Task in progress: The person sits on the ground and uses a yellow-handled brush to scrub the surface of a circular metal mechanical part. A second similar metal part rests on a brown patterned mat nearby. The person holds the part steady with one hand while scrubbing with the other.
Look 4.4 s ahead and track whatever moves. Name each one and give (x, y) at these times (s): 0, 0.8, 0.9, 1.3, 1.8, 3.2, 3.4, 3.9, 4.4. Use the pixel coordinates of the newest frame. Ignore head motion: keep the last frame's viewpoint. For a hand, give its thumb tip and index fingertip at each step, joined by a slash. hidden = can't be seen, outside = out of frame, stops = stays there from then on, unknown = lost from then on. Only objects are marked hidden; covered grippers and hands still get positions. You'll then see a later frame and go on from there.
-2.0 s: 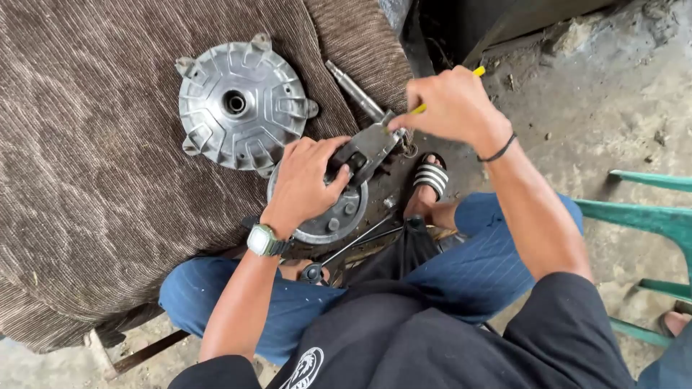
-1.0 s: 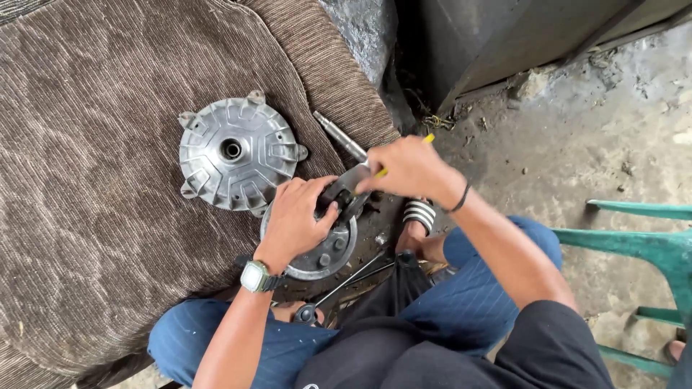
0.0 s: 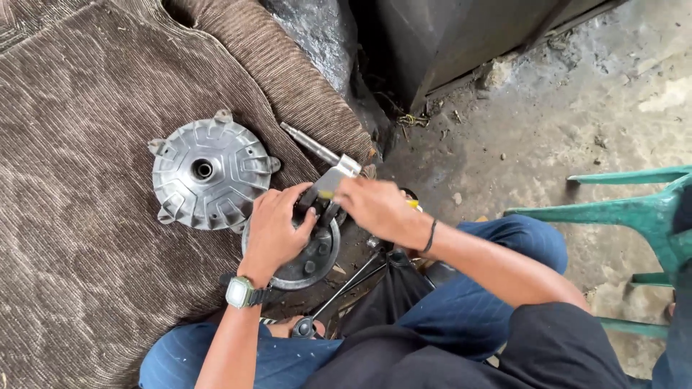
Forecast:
yellow-handled brush: (370, 200) (366, 201) (372, 188) (367, 198) (369, 196) (381, 175) (374, 189) (373, 183) (374, 178)
right hand: (336, 201)/(345, 200) (335, 205)/(344, 205) (337, 185)/(350, 187) (332, 200)/(348, 200) (336, 206)/(351, 208) (349, 169)/(360, 170) (336, 186)/(353, 193) (335, 182)/(353, 182) (336, 178)/(355, 178)

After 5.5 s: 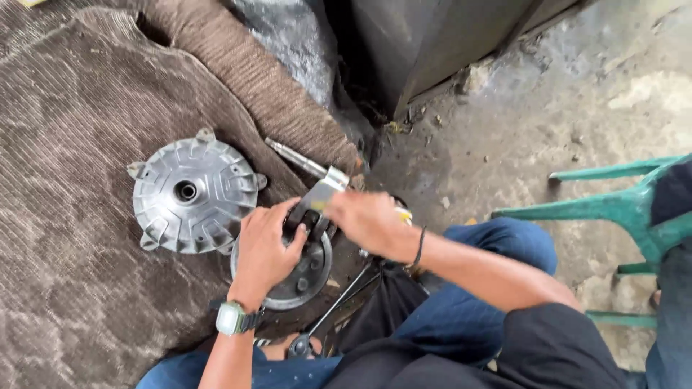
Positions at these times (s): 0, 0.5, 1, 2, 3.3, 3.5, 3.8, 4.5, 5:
right hand: (330, 220)/(343, 218) (324, 217)/(337, 220) (326, 216)/(339, 214) (323, 215)/(339, 218) (322, 223)/(335, 219) (326, 211)/(341, 212) (325, 211)/(339, 213) (317, 206)/(338, 208) (324, 200)/(341, 204)

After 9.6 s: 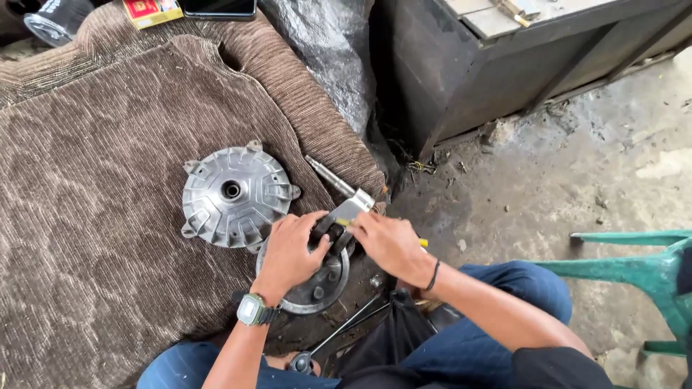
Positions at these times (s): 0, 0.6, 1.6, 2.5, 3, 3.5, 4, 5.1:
yellow-handled brush: (382, 232) (389, 215) (389, 221) (376, 244) (387, 228) (392, 216) (383, 230) (384, 227)
right hand: (348, 232)/(361, 232) (358, 211)/(368, 211) (355, 216)/(367, 221) (342, 236)/(352, 241) (360, 213)/(365, 222) (365, 205)/(371, 209) (352, 221)/(359, 228) (356, 219)/(364, 225)

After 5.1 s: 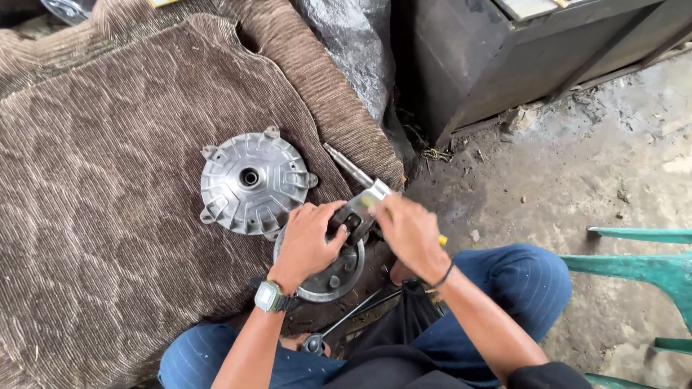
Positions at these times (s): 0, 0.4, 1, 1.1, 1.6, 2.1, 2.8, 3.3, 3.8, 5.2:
yellow-handled brush: (404, 220) (405, 217) (397, 227) (410, 207) (406, 215) (399, 221) (401, 186) (403, 170) stops
right hand: (375, 212)/(383, 217) (372, 209)/(382, 215) (365, 224)/(375, 225) (375, 202)/(390, 205) (370, 211)/(383, 214) (367, 221)/(379, 220) (367, 221)/(378, 213) (377, 194)/(386, 192) (374, 196)/(389, 179) (369, 196)/(375, 194)

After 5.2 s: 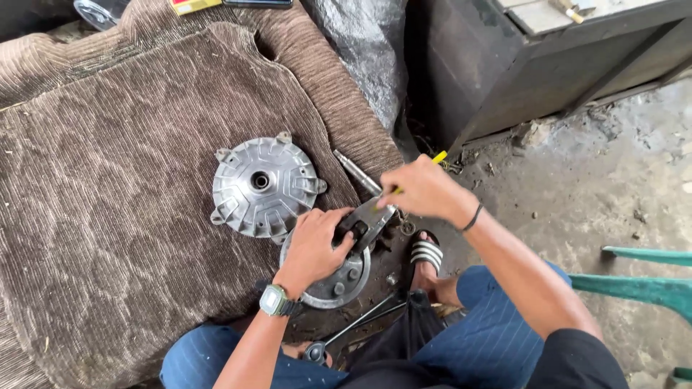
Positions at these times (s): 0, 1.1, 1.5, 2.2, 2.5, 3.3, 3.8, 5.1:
yellow-handled brush: (409, 183) (412, 185) (401, 194) (412, 183) (399, 200) (405, 193) (412, 184) (412, 178)
right hand: (377, 204)/(383, 203) (375, 215)/(394, 201) (367, 233)/(385, 213) (373, 219)/(392, 205) (363, 234)/(380, 217) (372, 222)/(386, 207) (378, 203)/(399, 197) (381, 203)/(399, 185)

